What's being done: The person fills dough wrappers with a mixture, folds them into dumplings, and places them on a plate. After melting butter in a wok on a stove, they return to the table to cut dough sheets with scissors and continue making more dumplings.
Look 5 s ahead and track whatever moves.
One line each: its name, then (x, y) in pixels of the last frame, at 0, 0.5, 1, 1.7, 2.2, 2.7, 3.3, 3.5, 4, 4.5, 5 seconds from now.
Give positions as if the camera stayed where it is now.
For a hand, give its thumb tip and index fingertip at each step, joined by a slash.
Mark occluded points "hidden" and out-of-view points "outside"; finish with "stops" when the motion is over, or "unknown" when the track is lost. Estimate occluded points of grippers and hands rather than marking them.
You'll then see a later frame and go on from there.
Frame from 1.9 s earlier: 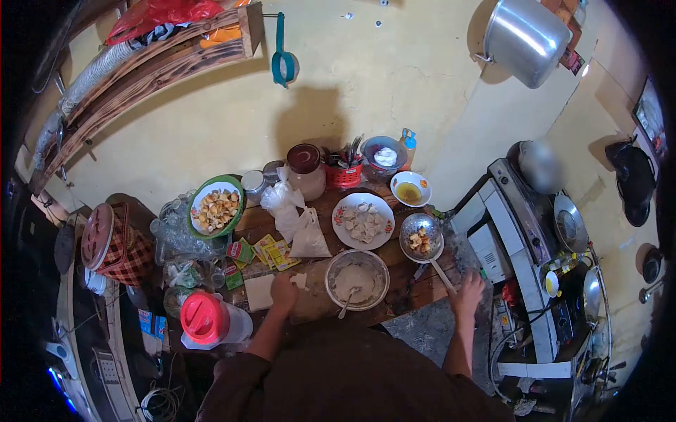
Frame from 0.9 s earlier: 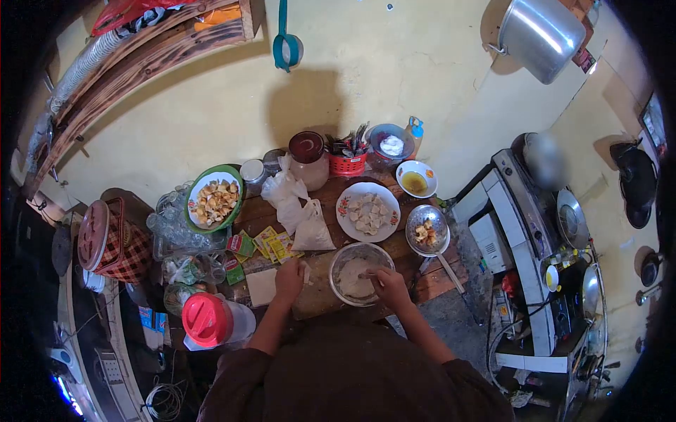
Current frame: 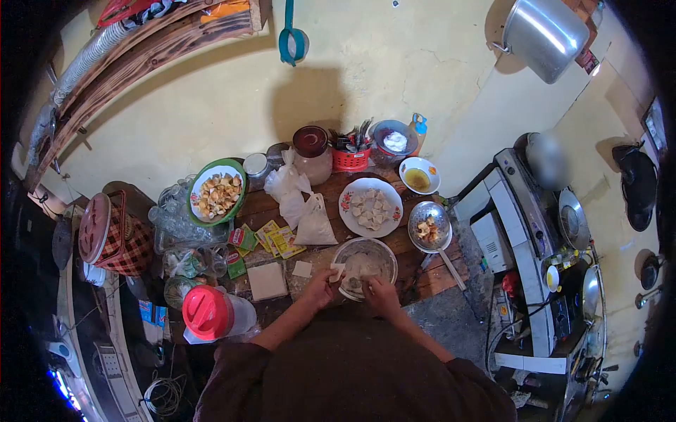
metal spoon: (364, 279) (363, 282) (382, 267) (382, 270) (389, 265) (356, 290) hidden hidden hidden hidden hidden
small square dough wrapper: (337, 272) (336, 271) (337, 266) (357, 277) (352, 276) (335, 266) (359, 273) (354, 277) (364, 277) (368, 287) (369, 288)
left hand: (334, 270)/(339, 270) (332, 269)/(337, 268) (329, 265)/(334, 261) (345, 275)/(355, 266) (339, 275)/(348, 266) (324, 260)/(330, 254) (346, 264)/(353, 259) (345, 266)/(352, 261) (344, 271)/(348, 256) (348, 292)/(353, 286) (351, 296)/(355, 288)
right hand: (365, 285)/(364, 279) (372, 279)/(370, 279) (407, 264)/(405, 265) (401, 269)/(398, 267) (410, 261)/(410, 260) (364, 291)/(362, 283) (371, 285)/(372, 281) (376, 285)/(379, 279) (374, 289)/(373, 283) (381, 294)/(381, 289) (379, 297)/(382, 291)

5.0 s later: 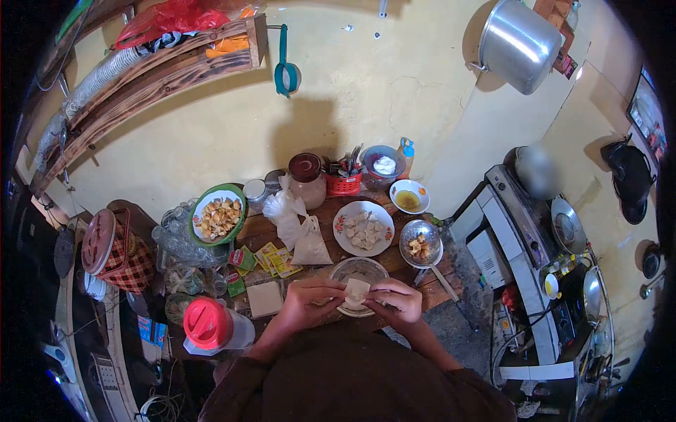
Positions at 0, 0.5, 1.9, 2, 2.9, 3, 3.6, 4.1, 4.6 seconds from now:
metal spoon: hidden hidden hidden hidden (331, 297) (331, 297) (337, 293) (338, 296) (371, 284)
small square dough wrapper: (357, 292) (358, 293) (350, 280) (348, 276) (367, 223) (368, 223) hidden hidden hidden
left hand: (341, 301)/(344, 293) (348, 302)/(350, 296) (346, 282)/(343, 271) (344, 280)/(343, 268) (305, 288)/(299, 278) (302, 291)/(297, 281) (301, 291)/(293, 280) (303, 293)/(295, 282) (304, 291)/(299, 285)
right hand: (367, 302)/(370, 295) (365, 302)/(370, 294) (355, 284)/(358, 271) (352, 281)/(355, 269) (366, 224)/(369, 219) (368, 223)/(371, 217) (348, 303)/(342, 291) (344, 299)/(341, 292) (374, 285)/(373, 281)

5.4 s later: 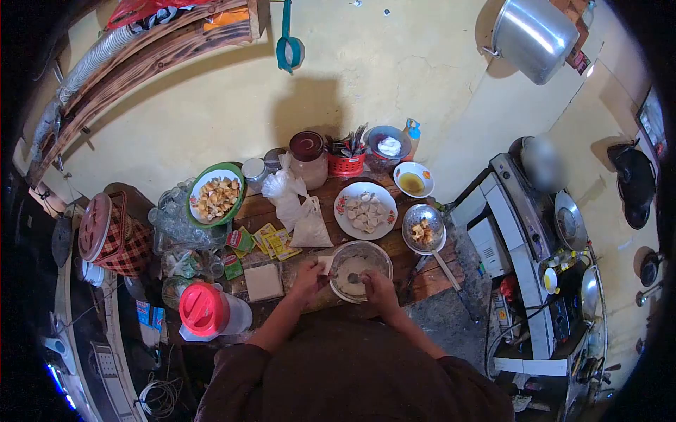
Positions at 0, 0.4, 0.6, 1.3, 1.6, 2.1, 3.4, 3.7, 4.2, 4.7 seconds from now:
metal spoon: (359, 279) (346, 287) (352, 282) (349, 282) (372, 271) (389, 256) (386, 271) (393, 260) (342, 294) (343, 298)
small square dough wrapper: (324, 265) (332, 272) (333, 272) (334, 273) (329, 270) (348, 267) (354, 282) (342, 271) (333, 270) (345, 277)
left hand: (322, 262)/(327, 263) (328, 269)/(330, 272) (328, 270)/(331, 273) (328, 271)/(332, 271) (323, 268)/(328, 267) (337, 267)/(343, 261) (342, 280)/(353, 274) (330, 270)/(340, 258) (322, 264)/(328, 252) (333, 267)/(336, 252)
right hand: (367, 278)/(367, 275) (351, 289)/(350, 285) (357, 276)/(357, 275) (354, 279)/(354, 277) (392, 258)/(384, 261) (424, 246)/(414, 247) (411, 257)/(408, 260) (427, 253)/(421, 253) (346, 292)/(350, 282) (360, 286)/(359, 276)

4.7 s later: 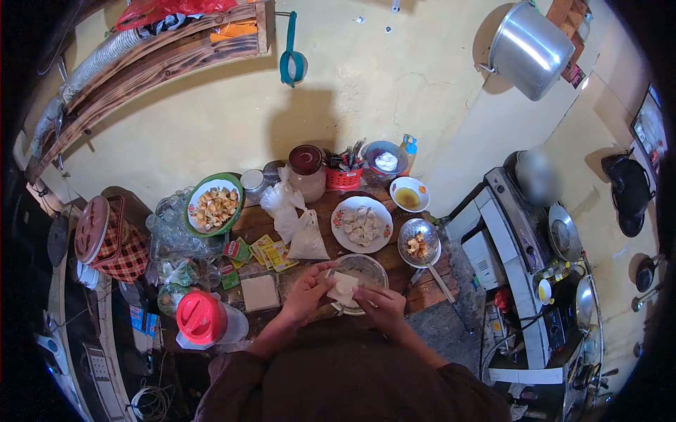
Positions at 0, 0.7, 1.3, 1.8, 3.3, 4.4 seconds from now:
small square dough wrapper: (343, 289) (354, 286) (355, 284) (356, 281) (355, 281) (355, 286)
left hand: (332, 279)/(335, 264) (337, 297)/(340, 283) (340, 298)/(343, 289) (345, 296)/(346, 291) (343, 296)/(342, 292) (338, 285)/(345, 281)
right hand: (358, 298)/(357, 288) (370, 291)/(372, 286) (365, 296)/(370, 281) (366, 291)/(371, 270) (355, 291)/(365, 278) (365, 292)/(362, 275)

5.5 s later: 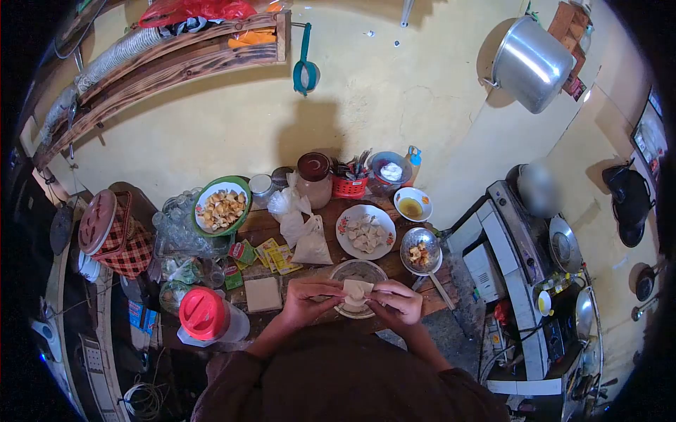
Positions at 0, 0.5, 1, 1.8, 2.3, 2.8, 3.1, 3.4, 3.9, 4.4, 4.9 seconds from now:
small square dough wrapper: (357, 292) (355, 293) (357, 295) (358, 286) (361, 243) (364, 212) (364, 212) hidden hidden hidden hidden
left hand: (341, 300)/(344, 293) (345, 303)/(345, 297) (349, 298)/(344, 293) (352, 289)/(347, 279) (341, 270)/(333, 255) (307, 267)/(300, 255) (310, 271)/(306, 264) (279, 283)/(274, 273) (269, 292)/(259, 277) (258, 281)/(256, 270) (264, 284)/(264, 274)
right hand: (371, 302)/(370, 294) (365, 303)/(368, 297) (362, 298)/(371, 290) (363, 290)/(367, 281) (355, 251)/(361, 245) (364, 212)/(365, 208) (365, 215)/(365, 207) (372, 248)/(375, 243) (364, 304)/(368, 300) stops

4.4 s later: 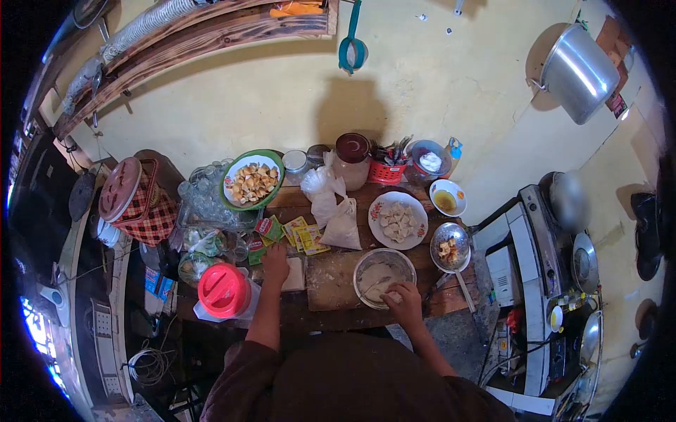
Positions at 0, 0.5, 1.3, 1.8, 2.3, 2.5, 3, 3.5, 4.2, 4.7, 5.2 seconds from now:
metal spoon: (373, 286) (373, 286) (373, 286) (417, 286) (418, 286) (413, 283) (406, 267) (407, 262) (407, 262) hidden hidden
metal bowl of filling: (384, 279) (384, 279) (390, 281) (430, 290) (434, 286) (431, 284) (421, 268) stops
plastic pack of dough sheets: (286, 274) (286, 274) (286, 274) (286, 274) (286, 274) (286, 274) (286, 274) (286, 272) (373, 261) (377, 248) (383, 273)
left hand: (282, 260)/(282, 248) (288, 264)/(290, 253) (300, 284)/(288, 255) (370, 304)/(375, 265) (373, 299)/(389, 260) (368, 301)/(385, 267) (286, 258)/(287, 247) (287, 254)/(287, 255) (355, 239)/(361, 236) (382, 261)/(377, 244) (385, 283)/(385, 265)
right hand: (384, 298)/(391, 293) (386, 293)/(390, 290) (400, 299)/(399, 294) (433, 315)/(429, 310) (433, 313)/(428, 308) (429, 310)/(426, 304) (422, 293)/(416, 289) (414, 297)/(399, 302) (390, 267)/(371, 257) (425, 262)/(443, 245) (412, 268)/(410, 259)

